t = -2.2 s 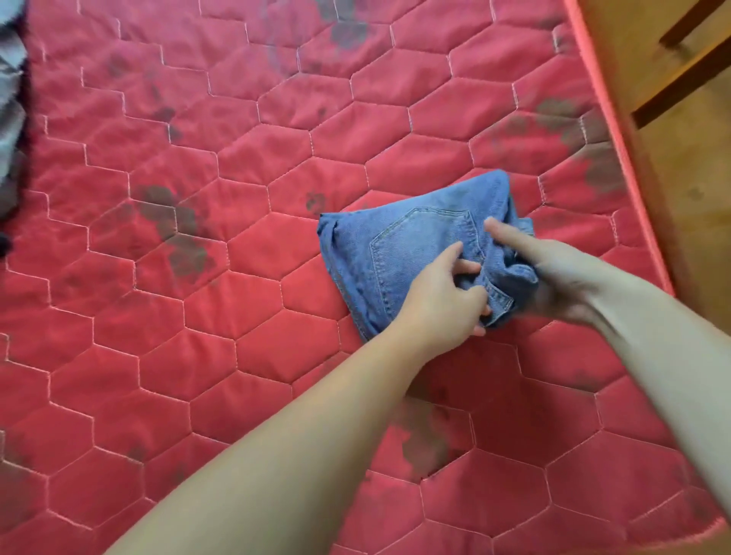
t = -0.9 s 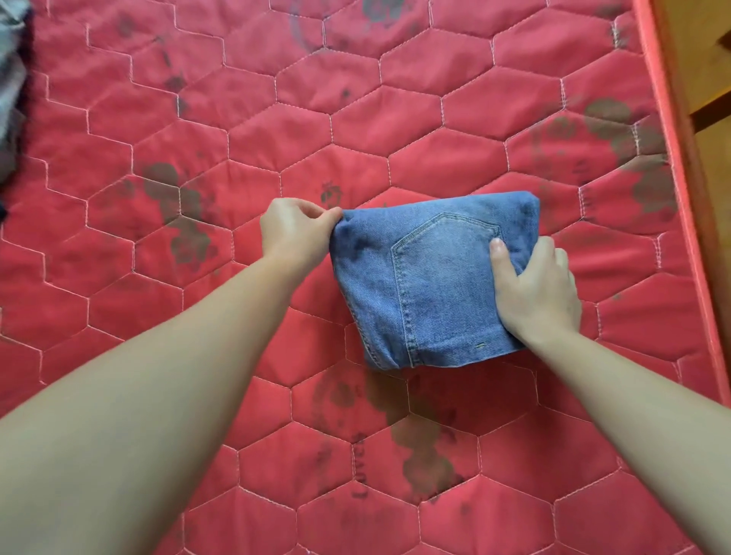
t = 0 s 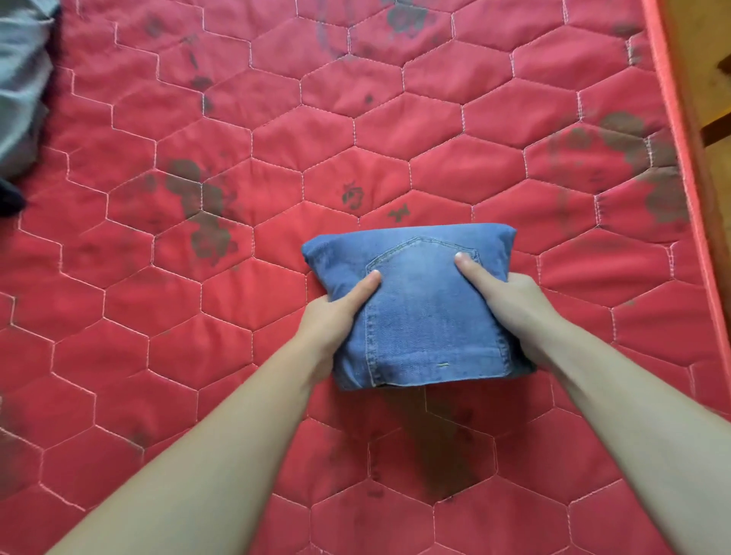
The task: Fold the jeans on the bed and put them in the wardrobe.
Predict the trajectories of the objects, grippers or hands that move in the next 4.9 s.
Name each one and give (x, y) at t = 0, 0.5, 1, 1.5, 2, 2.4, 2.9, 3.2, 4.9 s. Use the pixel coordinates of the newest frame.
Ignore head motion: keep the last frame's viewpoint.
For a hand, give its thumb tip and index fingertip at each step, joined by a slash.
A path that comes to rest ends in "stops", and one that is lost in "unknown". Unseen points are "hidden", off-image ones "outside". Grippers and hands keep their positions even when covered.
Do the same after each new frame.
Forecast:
folded blue jeans: (423, 307) (308, 303) hidden hidden hidden hidden hidden hidden hidden
left hand: (386, 278)/(372, 298) (211, 252)/(231, 284) unknown
right hand: (455, 259)/(461, 288) (365, 215)/(373, 265) unknown

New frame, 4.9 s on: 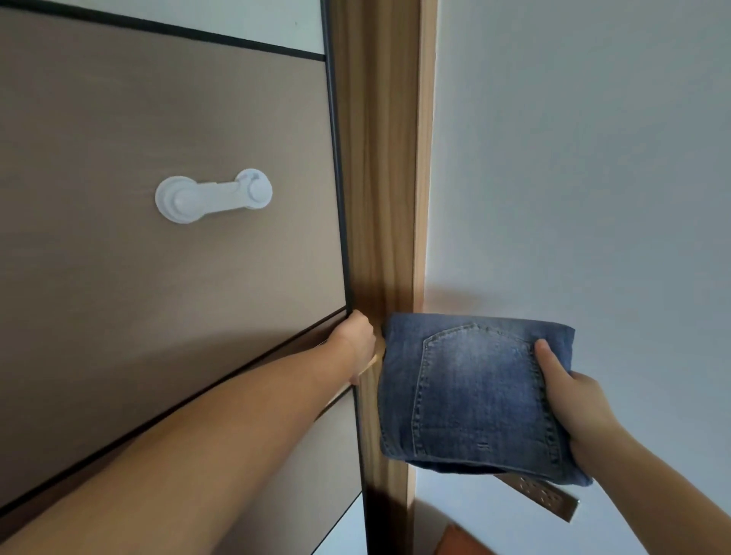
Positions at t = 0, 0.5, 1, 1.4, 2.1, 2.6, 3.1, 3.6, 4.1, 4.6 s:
folded blue jeans: (477, 395) (399, 499) outside outside outside (140, 450) (138, 399) (115, 389) (110, 391) (62, 412)
sliding wardrobe door: (177, 280) (6, 343) outside hidden hidden hidden hidden hidden hidden hidden
left hand: (367, 372)/(368, 339) (301, 422)/(301, 388) outside/(130, 508) outside outside/(37, 536) (66, 455)/(53, 468) (151, 430)/(67, 424) (132, 428)/(100, 392) (136, 428)/(103, 399) (115, 481)/(115, 436)
right hand: (540, 339)/(529, 380) (490, 403)/(480, 450) (389, 445)/(385, 500) (325, 464)/(333, 494) (204, 418)/(234, 439) (214, 365)/(228, 382) (174, 350)/(200, 346) (149, 390)/(164, 358) (148, 388)/(172, 361) (182, 441)/(203, 392)

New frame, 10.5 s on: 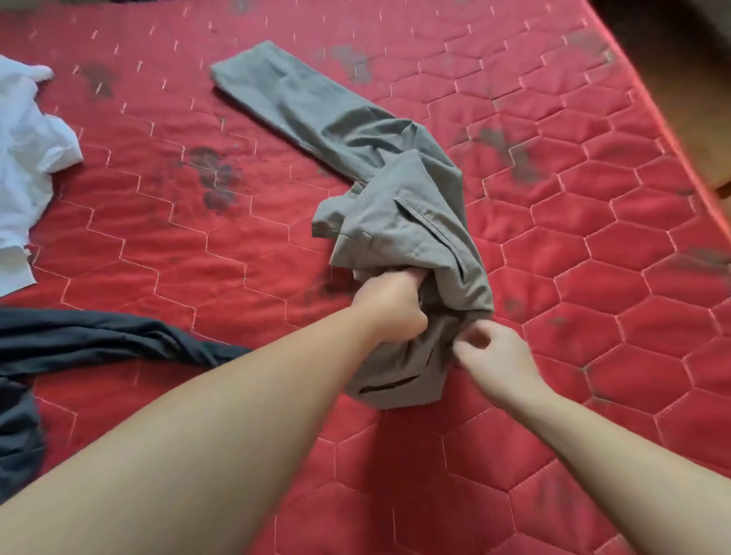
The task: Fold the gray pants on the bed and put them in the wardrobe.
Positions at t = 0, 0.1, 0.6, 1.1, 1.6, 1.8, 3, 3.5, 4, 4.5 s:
gray pants: (400, 217) (411, 219) (435, 241) (423, 261) outside hidden hidden (304, 147) (337, 316) (355, 398)
left hand: (416, 310)/(429, 273) (430, 322)/(449, 290) (374, 384)/(381, 355) (349, 422)/(369, 401) unknown
right hand: (457, 342)/(455, 342) (475, 289)/(494, 271) (520, 338)/(564, 314) (489, 379)/(486, 382) unknown

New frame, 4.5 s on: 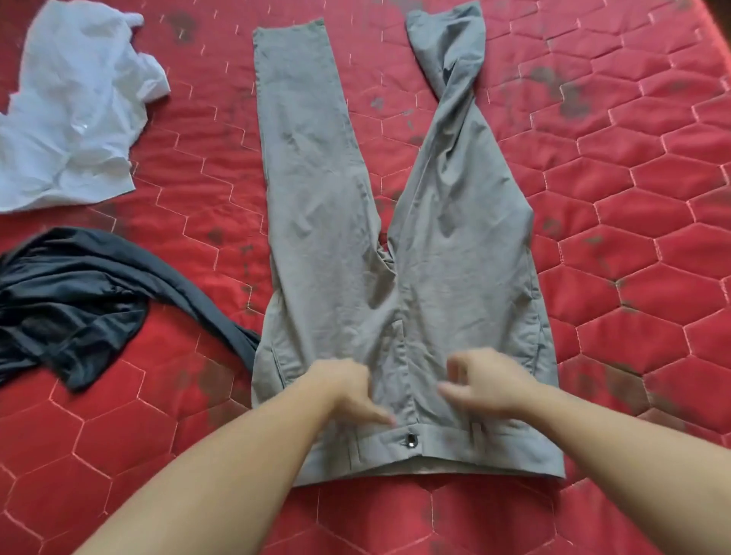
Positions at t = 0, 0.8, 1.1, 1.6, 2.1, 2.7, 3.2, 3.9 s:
gray pants: (397, 280) (424, 227) (436, 182) (442, 153) (473, 171) (462, 164) (456, 149) (455, 157)
left hand: (391, 418)/(358, 403) (433, 174)/(428, 148) (425, 159)/(421, 137) (421, 166)/(419, 147) (419, 165)/(419, 144) (419, 168)/(421, 147) stops
right hand: (439, 388)/(455, 385) (437, 192)/(436, 169) (482, 94)/(482, 102) (413, 109)/(419, 108) (479, 90)/(499, 90) (450, 69)/(465, 71) (466, 28)/(469, 29) (464, 45)/(465, 39)

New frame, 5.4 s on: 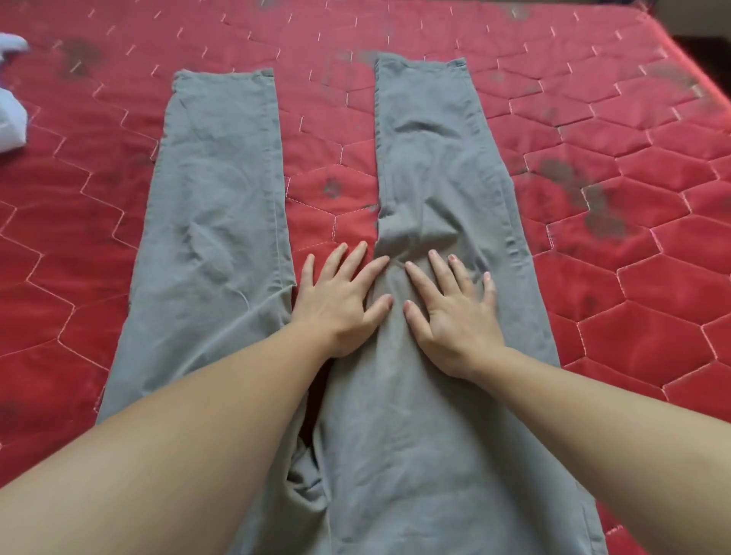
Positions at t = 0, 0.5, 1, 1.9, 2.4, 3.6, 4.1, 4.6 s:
gray pants: (400, 389) (434, 311) (439, 294) (408, 374) (365, 430) (418, 435) stops
left hand: (388, 294)/(384, 253) (401, 222)/(391, 189) (402, 218)/(392, 185) (374, 212)/(379, 200) (395, 298)/(380, 309) (434, 422)/(417, 343) (422, 427)/(411, 351) (421, 412)/(415, 340)
right hand: (406, 301)/(410, 259) (450, 160)/(472, 143) (448, 106)/(447, 114) (486, 281)/(468, 287) (490, 371)/(460, 334) (458, 377)/(464, 319) (451, 240)/(471, 205) (394, 289)/(403, 248)

